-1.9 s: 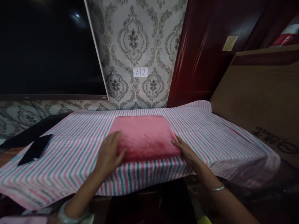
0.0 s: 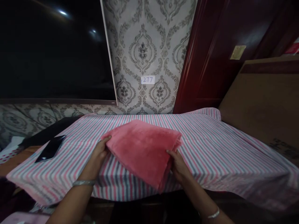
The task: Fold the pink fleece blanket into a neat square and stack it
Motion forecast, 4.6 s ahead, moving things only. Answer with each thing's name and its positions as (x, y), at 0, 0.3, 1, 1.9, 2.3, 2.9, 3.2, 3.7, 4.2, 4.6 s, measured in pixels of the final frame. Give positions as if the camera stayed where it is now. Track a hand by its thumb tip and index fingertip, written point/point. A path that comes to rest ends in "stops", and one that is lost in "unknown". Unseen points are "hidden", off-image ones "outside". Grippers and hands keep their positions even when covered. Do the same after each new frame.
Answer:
pink fleece blanket: (143, 149) (138, 136) (140, 142) stops
left hand: (113, 137)/(112, 134) (105, 130)/(103, 127) (118, 140)/(113, 137) (151, 167)/(158, 154) (150, 167)/(157, 155) (146, 161)/(152, 151) (132, 163)/(137, 151) (132, 167)/(137, 153) (134, 166)/(137, 153) (131, 137)/(133, 129)
right hand: (165, 149)/(165, 141) (168, 130)/(165, 127) (165, 136)/(166, 129) (144, 143)/(138, 135) (144, 130)/(141, 125) (141, 131)/(138, 126) (128, 146)/(121, 141) (126, 129)/(125, 125) (127, 130)/(126, 125) (131, 147)/(129, 137)

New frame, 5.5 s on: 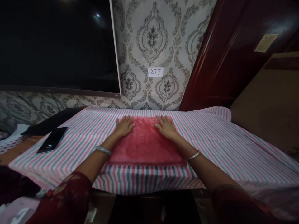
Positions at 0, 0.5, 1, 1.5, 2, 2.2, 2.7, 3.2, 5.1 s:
pink fleece blanket: (146, 140) (146, 140) (146, 140) (148, 139) (148, 139) (147, 139) (147, 138) (147, 139) (148, 160)
left hand: (134, 125)/(133, 120) (132, 125)/(130, 120) (116, 140)/(114, 136) (118, 150)/(111, 153) (116, 148)/(111, 148) (118, 147)/(110, 142) (118, 144)/(112, 139) (116, 145)/(111, 139) (127, 124)/(125, 129)
right hand: (155, 125)/(156, 117) (158, 129)/(160, 122) (179, 145)/(178, 138) (182, 151)/(183, 144) (183, 154)/(183, 148) (181, 153)/(182, 148) (181, 152)/(184, 142) (182, 151)/(184, 141) (171, 124)/(169, 131)

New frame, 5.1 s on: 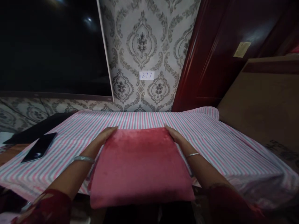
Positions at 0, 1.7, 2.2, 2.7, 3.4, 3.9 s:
pink fleece blanket: (142, 162) (140, 151) (140, 149) (141, 149) (140, 151) (140, 152)
left hand: (119, 127)/(117, 133) (115, 130)/(112, 132) (112, 137)/(111, 135) (108, 141)/(109, 141) (110, 151)/(107, 142) (116, 137)/(112, 133)
right hand: (163, 125)/(162, 132) (165, 130)/(165, 128) (164, 138)/(165, 133) (171, 139)/(169, 137) (170, 151)/(172, 140) (167, 140)/(168, 133)

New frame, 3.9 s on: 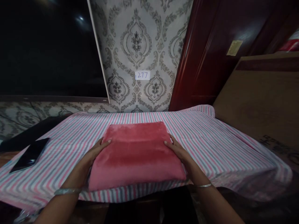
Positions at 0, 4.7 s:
left hand: (112, 140)/(108, 136) outside

